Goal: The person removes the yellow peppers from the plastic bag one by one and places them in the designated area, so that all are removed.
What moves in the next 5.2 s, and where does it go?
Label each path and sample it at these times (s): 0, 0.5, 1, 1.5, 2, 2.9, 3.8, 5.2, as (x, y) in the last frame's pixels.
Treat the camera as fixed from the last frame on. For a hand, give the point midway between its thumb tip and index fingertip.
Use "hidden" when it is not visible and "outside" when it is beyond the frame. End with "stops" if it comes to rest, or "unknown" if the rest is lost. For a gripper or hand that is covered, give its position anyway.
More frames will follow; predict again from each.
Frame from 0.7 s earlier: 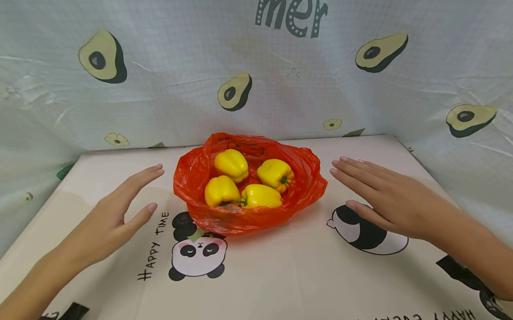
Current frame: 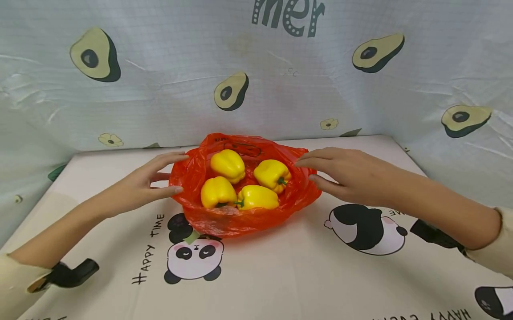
yellow bell pepper: (272, 175) (272, 175) (272, 175) (272, 175) (272, 175) (260, 169) (263, 167) (277, 157)
left hand: (183, 174) (191, 179) (197, 195) (201, 200) (201, 201) (201, 200) (203, 201) (200, 197)
right hand: (300, 176) (270, 162) (253, 161) (254, 166) (257, 176) (250, 171) (253, 169) (268, 161)

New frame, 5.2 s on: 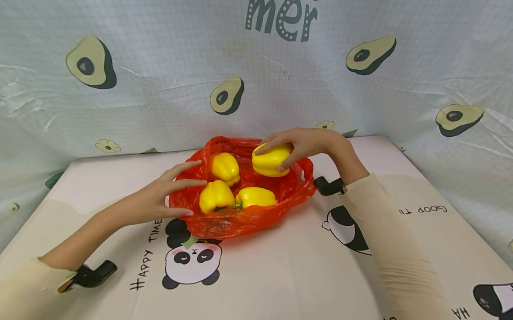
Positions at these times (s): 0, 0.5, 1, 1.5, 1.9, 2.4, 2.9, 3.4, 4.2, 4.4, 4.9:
yellow bell pepper: (272, 160) (282, 154) (298, 152) (308, 151) (316, 151) (325, 152) (326, 152) (330, 153) (333, 156) (334, 159) (335, 162)
right hand: (264, 163) (275, 158) (292, 156) (302, 155) (310, 155) (320, 156) (321, 156) (324, 155) (329, 159) stops

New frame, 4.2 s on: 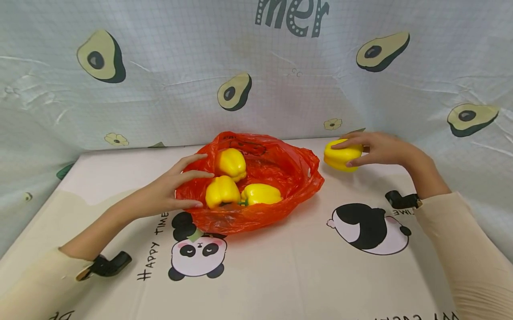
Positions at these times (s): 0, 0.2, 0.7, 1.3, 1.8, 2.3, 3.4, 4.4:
right hand: (337, 158) (337, 160) (339, 159) (334, 154) (327, 148) (313, 155) (259, 191) (250, 201)

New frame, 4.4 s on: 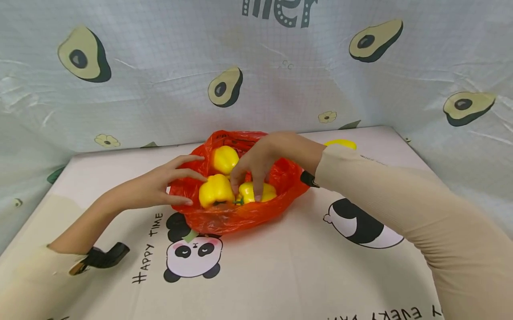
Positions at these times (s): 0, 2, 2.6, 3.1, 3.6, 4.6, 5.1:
yellow bell pepper: (257, 193) (248, 177) (266, 168) (285, 162) (302, 157) (340, 156) (362, 151)
right hand: (243, 199) (243, 179) (261, 168) (281, 160) (301, 156) (339, 156) (362, 150)

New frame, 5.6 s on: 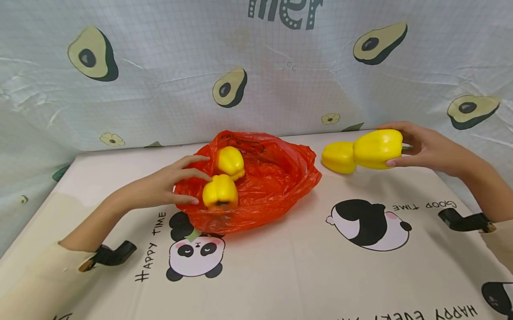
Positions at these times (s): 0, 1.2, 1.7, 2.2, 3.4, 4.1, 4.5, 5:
yellow bell pepper: (378, 149) (392, 151) (393, 151) (393, 150) (384, 164) stops
right hand: (379, 148) (393, 147) (393, 146) (392, 145) (385, 161) (376, 143) (337, 145) (301, 152)

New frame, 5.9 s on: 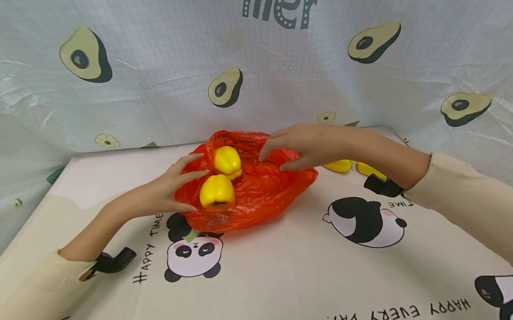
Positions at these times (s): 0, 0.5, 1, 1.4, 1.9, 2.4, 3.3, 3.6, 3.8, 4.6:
yellow bell pepper: (228, 162) (228, 162) (228, 162) (228, 162) (228, 162) (231, 165) (238, 165) (239, 159) (239, 155) (261, 141)
right hand: (269, 168) (252, 174) (241, 162) (231, 159) (224, 155) (226, 163) (226, 169) (226, 162) (226, 157) (249, 145)

